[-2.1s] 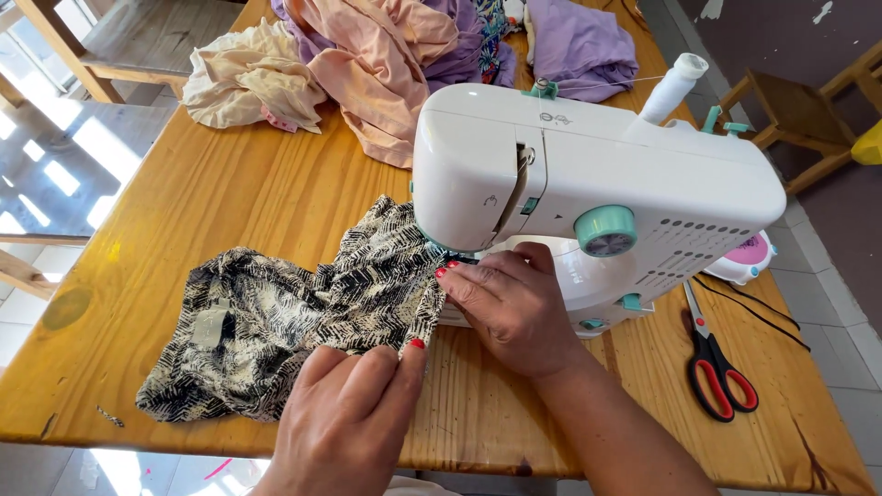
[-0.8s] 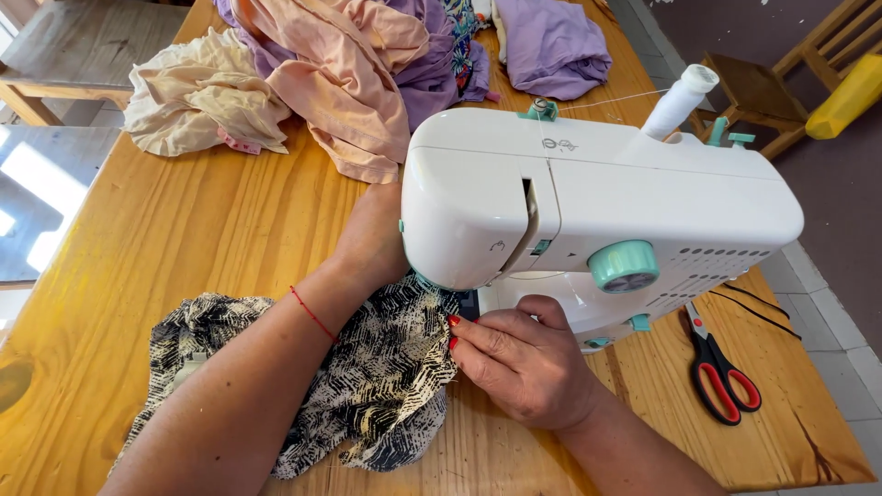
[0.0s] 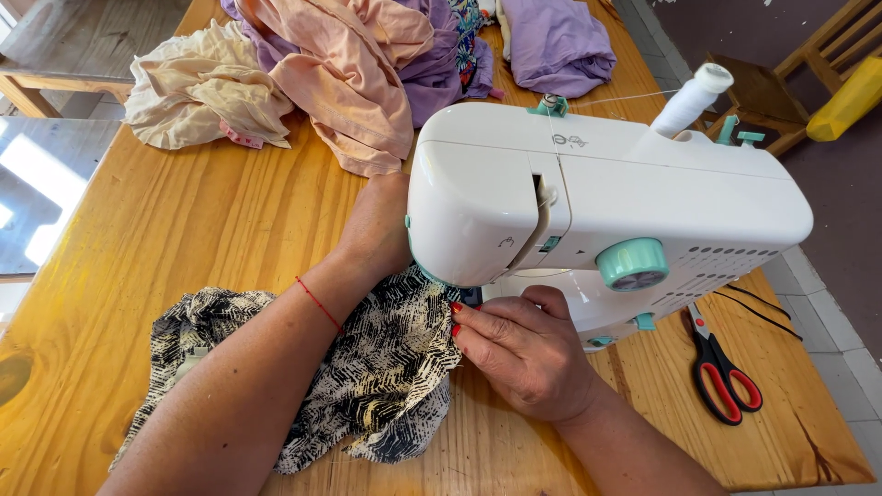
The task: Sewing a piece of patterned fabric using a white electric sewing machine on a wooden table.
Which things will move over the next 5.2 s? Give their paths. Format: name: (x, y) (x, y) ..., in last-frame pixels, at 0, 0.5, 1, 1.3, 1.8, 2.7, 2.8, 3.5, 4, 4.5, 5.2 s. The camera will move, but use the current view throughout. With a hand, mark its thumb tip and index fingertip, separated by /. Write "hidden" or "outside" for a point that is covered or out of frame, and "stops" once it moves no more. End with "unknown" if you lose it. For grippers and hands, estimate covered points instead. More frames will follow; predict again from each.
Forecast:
black and cream patterned fabric: (353, 366) (353, 362) (350, 360) (349, 371) (301, 369) (301, 390) (303, 390) (357, 377) (356, 361) stops
left hand: (427, 216)/(431, 218) (421, 202)/(427, 207) (414, 193)/(423, 200) (396, 224)/(392, 216) (416, 437)/(403, 432) (443, 449)/(446, 439) (449, 448)/(451, 442) (415, 236)/(412, 233) (421, 232)/(426, 230) (422, 231)/(434, 229) (426, 216)/(442, 215)
right hand: (474, 337)/(457, 335) (465, 336)/(458, 333) (465, 336)/(458, 332) (466, 335)/(459, 329) (463, 332)/(457, 329) (462, 329)/(451, 320) (464, 331)/(449, 320) (467, 354)/(463, 346) (471, 341)/(461, 339) (472, 337)/(460, 335) (467, 332)/(456, 328)

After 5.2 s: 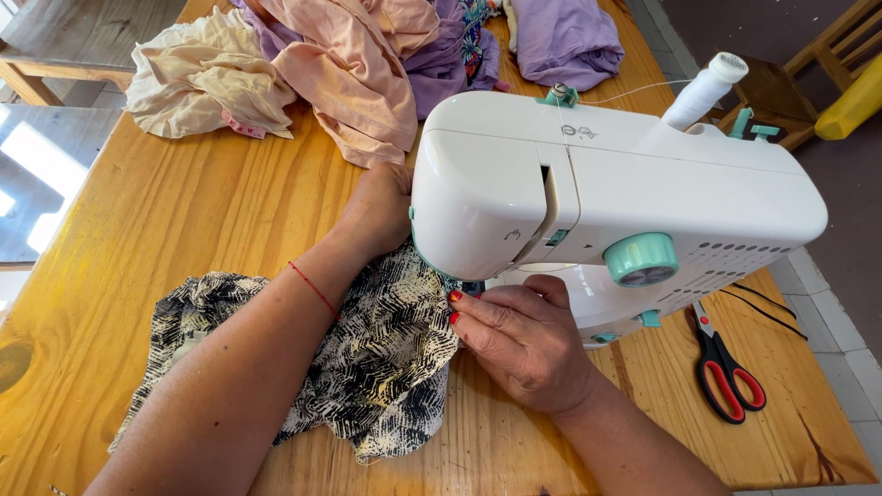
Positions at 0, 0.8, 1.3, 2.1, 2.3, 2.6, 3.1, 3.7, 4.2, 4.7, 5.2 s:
black and cream patterned fabric: (351, 350) (350, 349) (302, 359) (300, 381) (296, 385) (300, 391) (344, 361) (356, 357) (355, 354) stops
left hand: (427, 209)/(444, 208) (408, 177)/(415, 178) (418, 428)/(389, 426) (388, 454)/(412, 417) (428, 443)/(431, 423) (436, 457)/(449, 429) (416, 222)/(417, 232) (423, 222)/(418, 225) (420, 216)/(414, 224) (419, 213)/(409, 222) (418, 209)/(407, 219)

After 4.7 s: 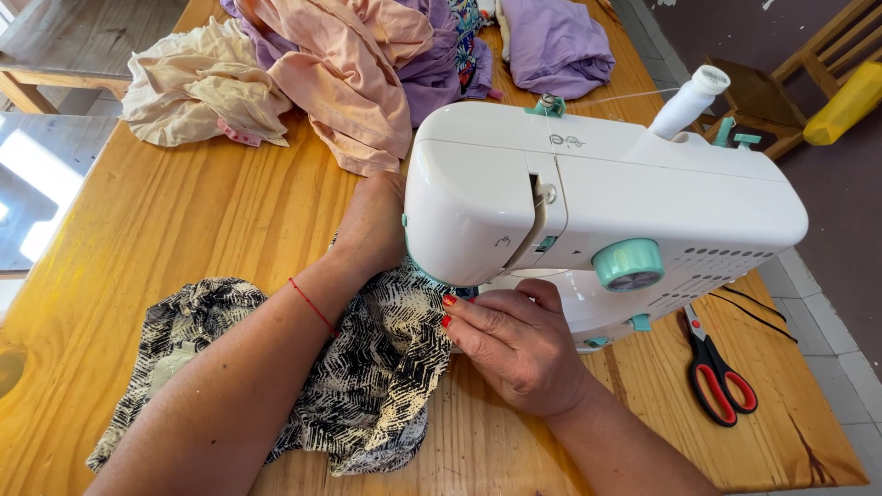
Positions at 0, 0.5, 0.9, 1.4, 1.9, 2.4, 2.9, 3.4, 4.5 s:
black and cream patterned fabric: (347, 361) (346, 357) (343, 356) (289, 365) (289, 390) (296, 407) (343, 384) (351, 377) (346, 370)
left hand: (412, 221)/(402, 230) (411, 217)/(399, 227) (407, 216)/(419, 219) (424, 426)/(398, 419) (386, 450)/(400, 428) (435, 474)/(454, 449) (403, 240)/(401, 245) (410, 222)/(413, 214) (411, 216)/(400, 220)
right hand: (459, 330)/(448, 325) (454, 333)/(447, 327) (450, 329)/(446, 325) (451, 330)/(444, 326) (445, 335)/(441, 323) (465, 341)/(446, 333) (465, 349)/(456, 350) (466, 341)/(454, 341) (454, 336)/(447, 326)

